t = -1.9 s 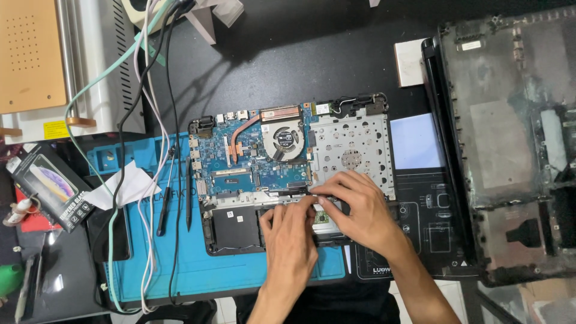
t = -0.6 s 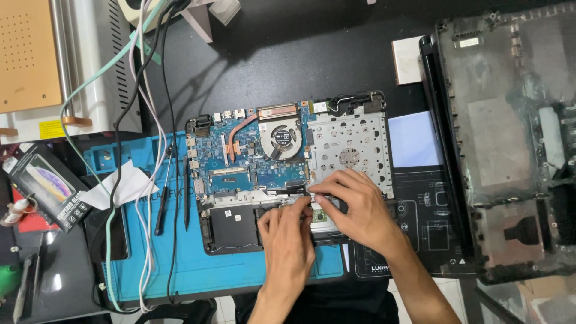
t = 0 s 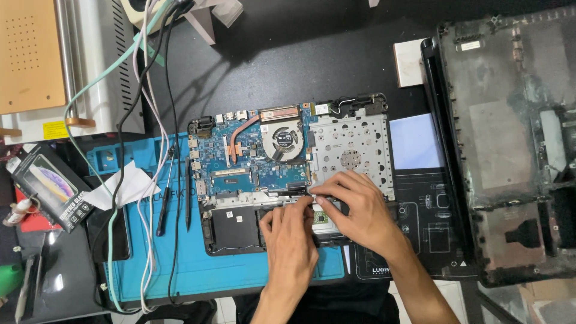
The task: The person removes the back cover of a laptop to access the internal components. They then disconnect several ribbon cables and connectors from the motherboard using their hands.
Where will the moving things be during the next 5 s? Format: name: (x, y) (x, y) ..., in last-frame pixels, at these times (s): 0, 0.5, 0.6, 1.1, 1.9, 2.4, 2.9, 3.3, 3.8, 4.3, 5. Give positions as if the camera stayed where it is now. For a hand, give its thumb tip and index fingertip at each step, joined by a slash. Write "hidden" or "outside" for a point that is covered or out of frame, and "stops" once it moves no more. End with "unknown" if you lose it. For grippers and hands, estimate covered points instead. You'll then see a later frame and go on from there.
left hand: (307, 223)/(309, 198) (305, 224)/(308, 199) (307, 222)/(308, 200) (308, 222)/(310, 195) (307, 245)/(310, 193) (305, 236)/(307, 195) (305, 238)/(309, 194) (308, 241)/(309, 194) (310, 242)/(313, 199) (310, 239)/(313, 197) (311, 220)/(309, 206)

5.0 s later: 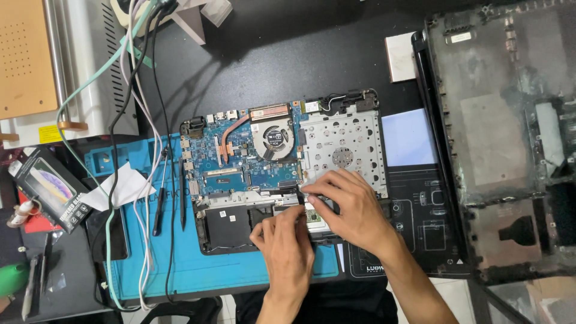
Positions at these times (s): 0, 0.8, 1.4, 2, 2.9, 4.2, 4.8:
short black connector cable: (283, 189) (278, 196) (270, 202) (263, 212) (263, 217) (229, 235) (134, 222)
left hand: (302, 220)/(299, 207) (282, 225)/(278, 215) (284, 224)/(278, 213) (283, 226)/(277, 215) (282, 228)/(276, 216) (270, 230)/(261, 221) (169, 218)/(165, 219)
right hand: (311, 200)/(308, 190) (308, 199)/(313, 197) (310, 203)/(314, 201) (311, 207)/(315, 204) (312, 199)/(316, 196) (282, 227)/(284, 218) (309, 210)/(312, 197)

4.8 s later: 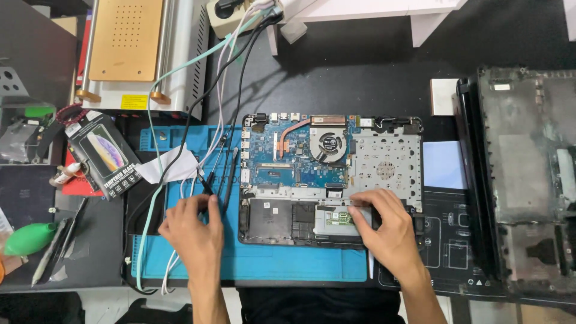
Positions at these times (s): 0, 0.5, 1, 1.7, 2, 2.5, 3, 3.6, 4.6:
short black connector cable: (206, 186) (218, 179) (218, 179) (218, 179) (218, 179) (218, 179) (218, 179) (218, 179) hidden
left hand: (214, 198)/(209, 199) (257, 199)/(248, 185) (271, 194)/(264, 178) (268, 190)/(256, 179) (268, 189)/(257, 180) (268, 189)/(259, 181) (259, 143)/(250, 119) (255, 128)/(254, 116) (257, 131)/(258, 119)
right hand: (351, 210)/(356, 199) (350, 204)/(355, 188) (349, 208)/(351, 185) (354, 209)/(352, 186) (355, 207)/(351, 186) (354, 206)/(352, 186) (346, 210)/(349, 182) stops

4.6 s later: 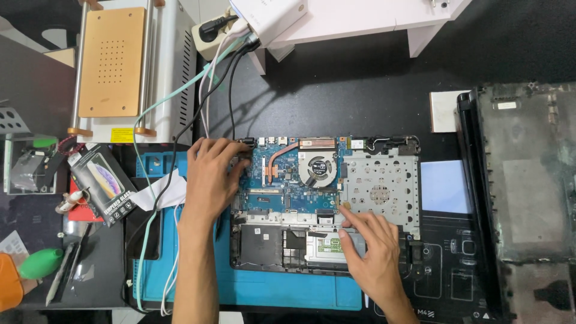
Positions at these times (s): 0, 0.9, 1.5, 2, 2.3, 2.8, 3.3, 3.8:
left hand: (246, 161)/(246, 149) (240, 153)/(241, 148) (239, 152)/(238, 147) (248, 153)/(247, 147) (246, 149)/(246, 147) stops

